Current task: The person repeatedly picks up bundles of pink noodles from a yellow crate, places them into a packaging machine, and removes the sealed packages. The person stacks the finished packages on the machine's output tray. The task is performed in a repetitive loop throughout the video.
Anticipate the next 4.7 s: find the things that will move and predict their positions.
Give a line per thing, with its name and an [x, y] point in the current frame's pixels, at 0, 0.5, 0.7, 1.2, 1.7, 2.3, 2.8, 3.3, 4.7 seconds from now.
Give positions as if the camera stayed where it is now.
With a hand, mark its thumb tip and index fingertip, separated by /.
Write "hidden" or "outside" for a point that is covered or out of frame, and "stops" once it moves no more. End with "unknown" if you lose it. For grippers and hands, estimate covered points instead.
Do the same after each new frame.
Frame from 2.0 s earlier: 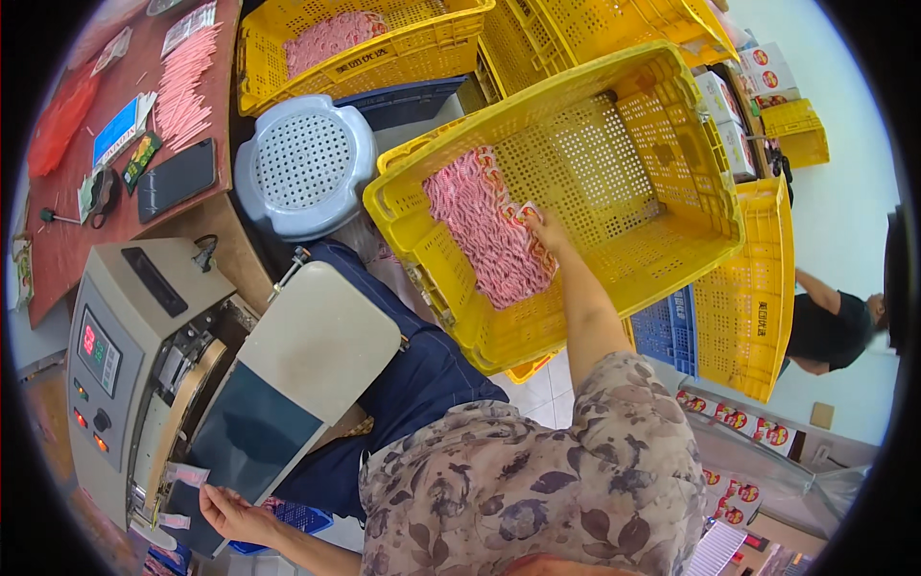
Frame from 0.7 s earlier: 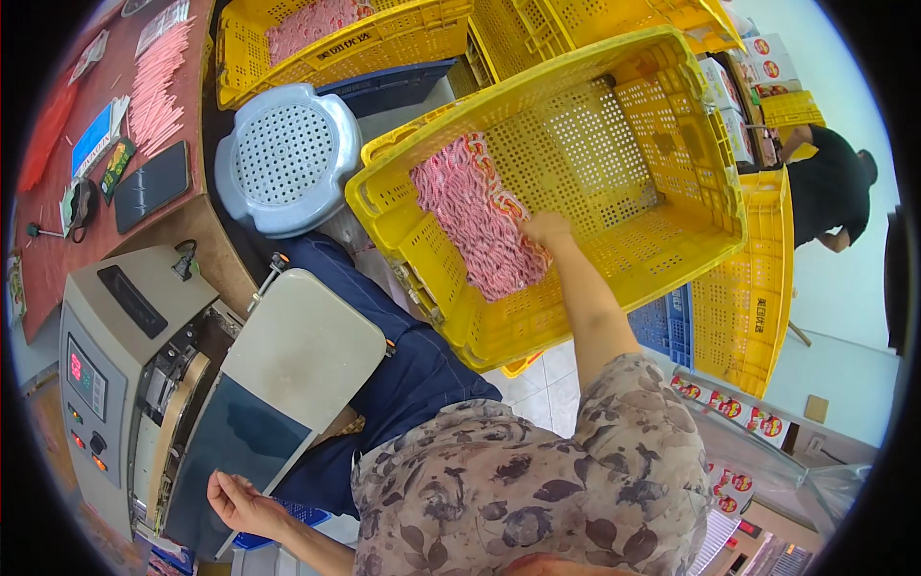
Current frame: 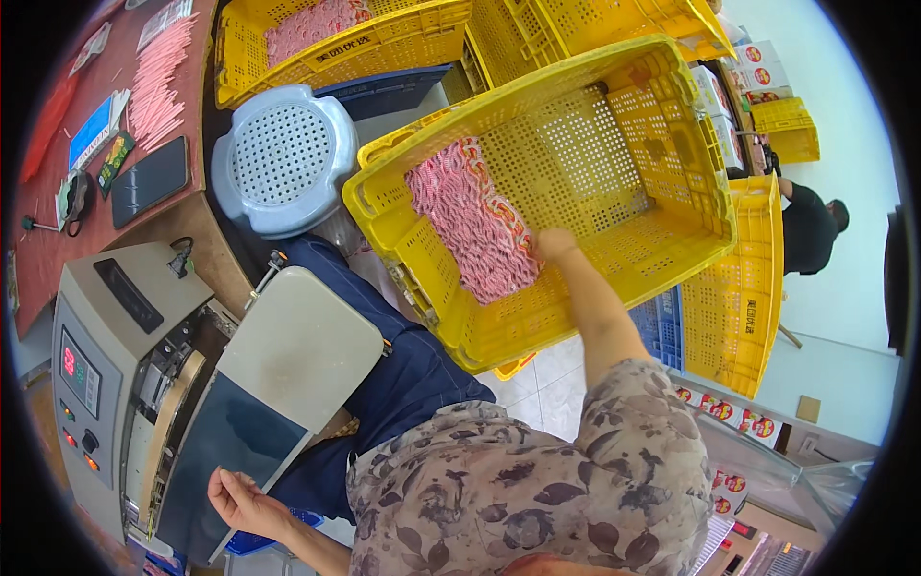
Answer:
bundle of pink packets: [515, 262] [506, 264] [511, 262] [511, 260] [514, 256] [540, 255] [481, 328] [257, 440] [253, 352]
left hand: [221, 475]/[220, 471] [224, 475]/[224, 470] [224, 468]/[223, 464] [225, 464]/[225, 461] [230, 463]/[229, 459] [239, 458]/[238, 453] [476, 346]/[452, 261] [291, 437]/[218, 395] [229, 381]/[234, 375]
right hand: [541, 251]/[542, 238] [516, 277]/[524, 238] [531, 269]/[534, 235] [532, 273]/[533, 236] [532, 263]/[539, 229] [557, 257]/[553, 243] [498, 310]/[464, 288] [307, 449]/[211, 355] [274, 367]/[247, 314]

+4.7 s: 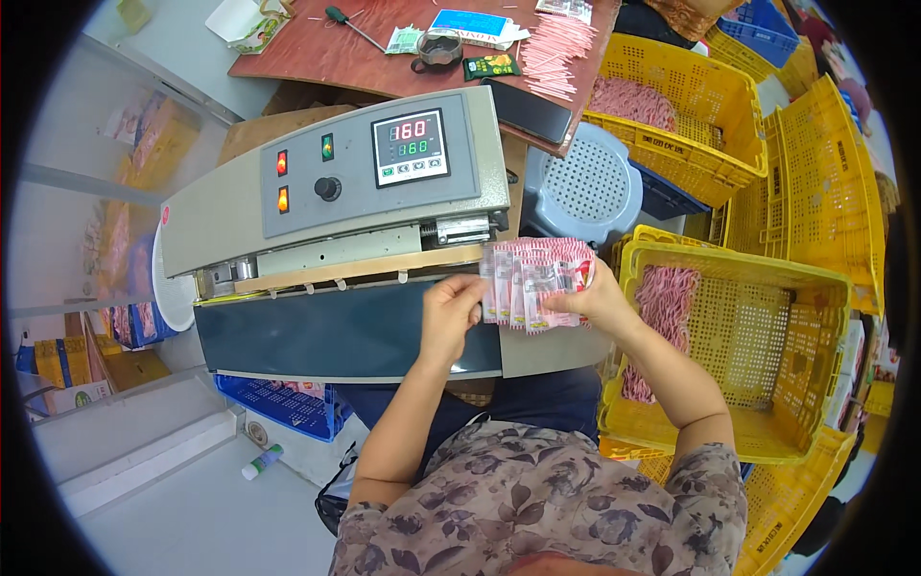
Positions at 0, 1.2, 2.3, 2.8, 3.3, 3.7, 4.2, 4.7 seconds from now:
small pink packet: [494, 288] [265, 317] hidden hidden hidden hidden hidden hidden
small pink packet: hidden [486, 287] [262, 311] [262, 311] hidden hidden hidden hidden
small pink packet: hidden hidden [496, 292] [376, 300] [376, 300] [376, 300] [376, 300] hidden
small pink packet: hidden hidden hidden [495, 287] [388, 296] stops
small pink packet: hidden hidden hidden hidden [497, 282] [407, 293] stops
small pink packet: hidden hidden hidden hidden hidden hidden [443, 289] [334, 301]
left hand: [481, 284]/[485, 284] [472, 286]/[475, 282] [480, 285]/[481, 286] [484, 283]/[489, 283] [485, 285]/[486, 286] [468, 293]/[466, 290] [433, 293]/[432, 289] [490, 285]/[493, 287]
right hand: [547, 305]/[549, 259] [541, 301]/[537, 260] [536, 295]/[532, 255] [533, 296]/[529, 255] [528, 298]/[523, 259] [527, 303]/[521, 262] [522, 295]/[520, 261] [531, 301]/[522, 261]

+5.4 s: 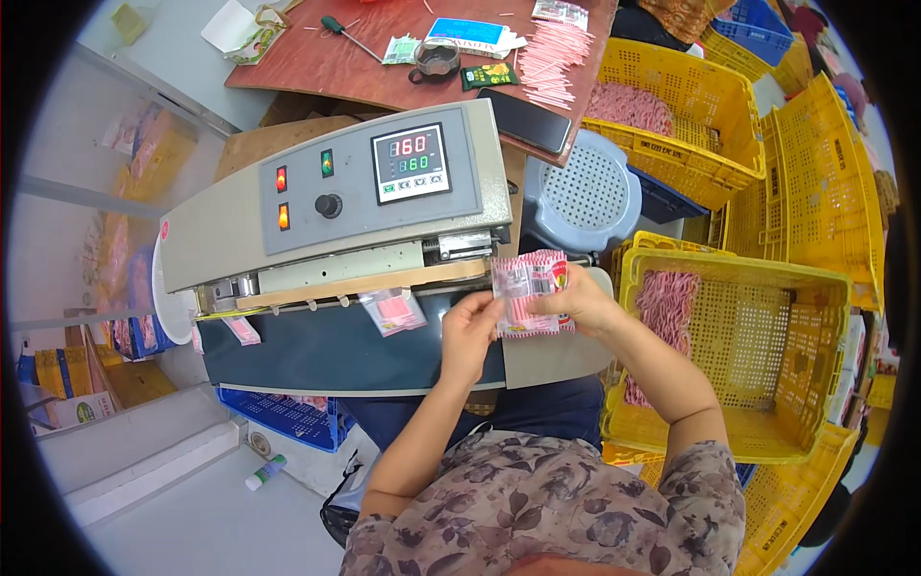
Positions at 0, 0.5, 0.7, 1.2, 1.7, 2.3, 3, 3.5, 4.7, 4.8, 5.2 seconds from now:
bundle of pink packets: [532, 292] [539, 288] [532, 288] [542, 290] [534, 300] [539, 300] [545, 299] [506, 302] [526, 335] stops
small pink packet: [508, 298] [472, 302] [421, 301] [421, 301] [421, 301] [421, 301] hidden hidden hidden hidden hidden
small pink packet: hidden hidden hidden hidden [505, 297] [382, 313] [382, 313] [382, 313] hidden hidden hidden
red printed packet: hidden hidden hidden [536, 295] [538, 302] [531, 301] [422, 297] [422, 297] hidden hidden hidden
left hand: [492, 301]/[492, 299] [444, 297]/[446, 295] [464, 303]/[463, 300] [458, 314]/[454, 309] [490, 299]/[494, 299] [514, 308]/[513, 307] [456, 312]/[450, 305] [496, 298]/[499, 297] [362, 340]/[363, 338] [371, 337]/[372, 336] [379, 348]/[380, 346]
right hand: [530, 308]/[521, 275] [528, 304]/[523, 273] [524, 305]/[519, 274] [529, 297]/[520, 274] [533, 306]/[532, 281] [517, 296]/[518, 282] [537, 283]/[540, 282] [527, 265]/[525, 260] [677, 355]/[697, 341] [674, 353]/[694, 343] [685, 354]/[686, 343]

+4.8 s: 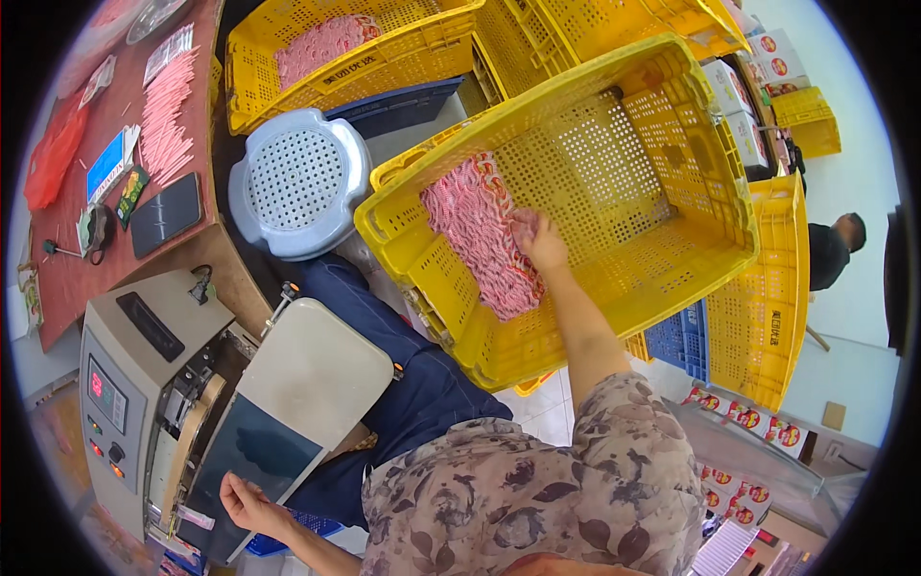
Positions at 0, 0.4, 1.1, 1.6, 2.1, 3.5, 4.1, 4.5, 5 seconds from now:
bundle of pink packets: [515, 259] [517, 260] [465, 317] [260, 378] [326, 391] [341, 405] [330, 395] [324, 398] [313, 376]
left hand: [230, 478]/[232, 474] [241, 480]/[242, 476] [454, 336]/[428, 238] [287, 412]/[241, 367] [328, 418]/[287, 398] [335, 419]/[295, 392] [326, 417]/[289, 391] [317, 417]/[287, 395] [316, 414]/[283, 395]
right hand: [524, 239]/[539, 214] [536, 233]/[529, 221] [453, 273]/[457, 257] [286, 443]/[241, 339] [345, 419]/[288, 374] [350, 409]/[291, 377] [344, 402]/[286, 367] [338, 400]/[287, 381] [343, 401]/[299, 365]

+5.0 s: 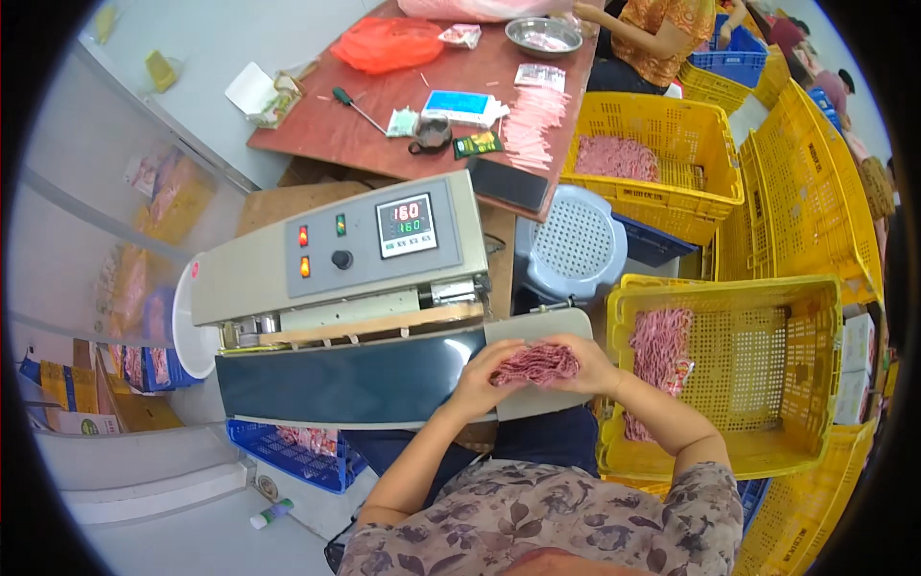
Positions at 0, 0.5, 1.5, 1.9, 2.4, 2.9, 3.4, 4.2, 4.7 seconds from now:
bundle of pink packets: [535, 364] [533, 377] [537, 360] [551, 335] [536, 337] [528, 335] stops
small pink packet: hidden hidden [496, 387] [503, 350] [433, 348] [433, 348] [433, 348] hidden hidden
small pink packet: hidden hidden hidden hidden [507, 343] [454, 350] [357, 356] stops
small pink packet: hidden hidden hidden hidden hidden [495, 337] [461, 349] [314, 359] [314, 359]
small pink packet: hidden hidden hidden hidden hidden hidden hidden [494, 339] [432, 349]
left hand: [524, 387]/[522, 356] [522, 378]/[522, 356] [487, 388]/[483, 377] [492, 351]/[489, 349] [431, 354]/[424, 351] [425, 350]/[424, 352] [439, 346]/[439, 348] [488, 342]/[492, 344] [436, 353]/[436, 352]
right hand: [546, 393]/[541, 349] [539, 394]/[539, 344] [534, 386]/[547, 342] [543, 362]/[554, 316] [540, 351]/[537, 313] [532, 348]/[528, 313] [527, 351]/[524, 315] [527, 364]/[529, 320] [533, 355]/[525, 322]

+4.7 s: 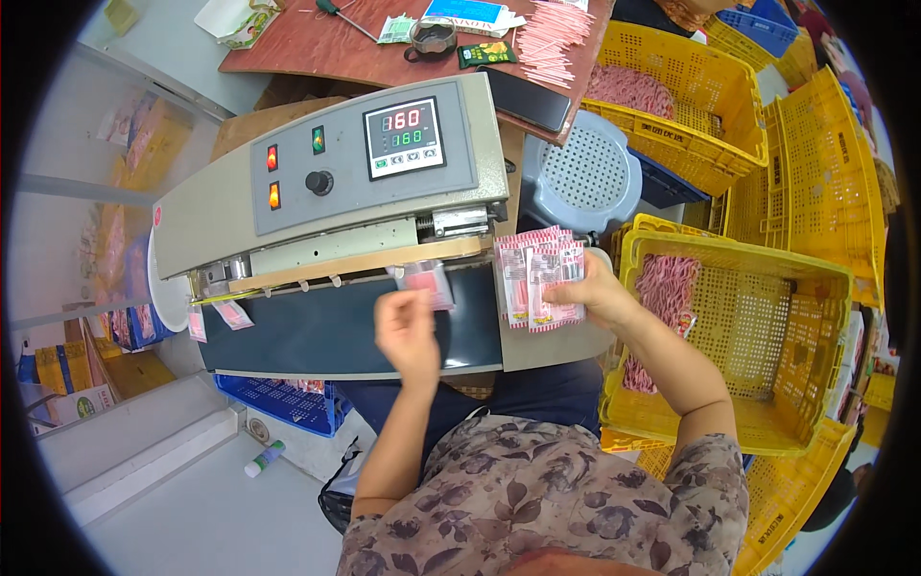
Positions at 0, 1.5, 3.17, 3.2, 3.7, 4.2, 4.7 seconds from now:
bundle of pink packets: [541, 279] [541, 276] [504, 329] [504, 334] [557, 317] [557, 294] [542, 283]
small pink packet: hidden [455, 284] [199, 323] [199, 323] hidden hidden hidden
small pink packet: hidden hidden [335, 333] [362, 327] [529, 311] [513, 290] [439, 284]
left hand: [432, 290]/[432, 289] [424, 278]/[424, 281] [324, 338]/[323, 330] [354, 338]/[351, 329] [515, 308]/[516, 296] [511, 289]/[510, 291] [412, 295]/[408, 291]
right hand: [547, 297]/[537, 256] [544, 292]/[540, 251] [508, 343]/[493, 309] [507, 346]/[489, 311] [558, 335]/[554, 302] [555, 310]/[550, 282] [548, 299]/[540, 271]

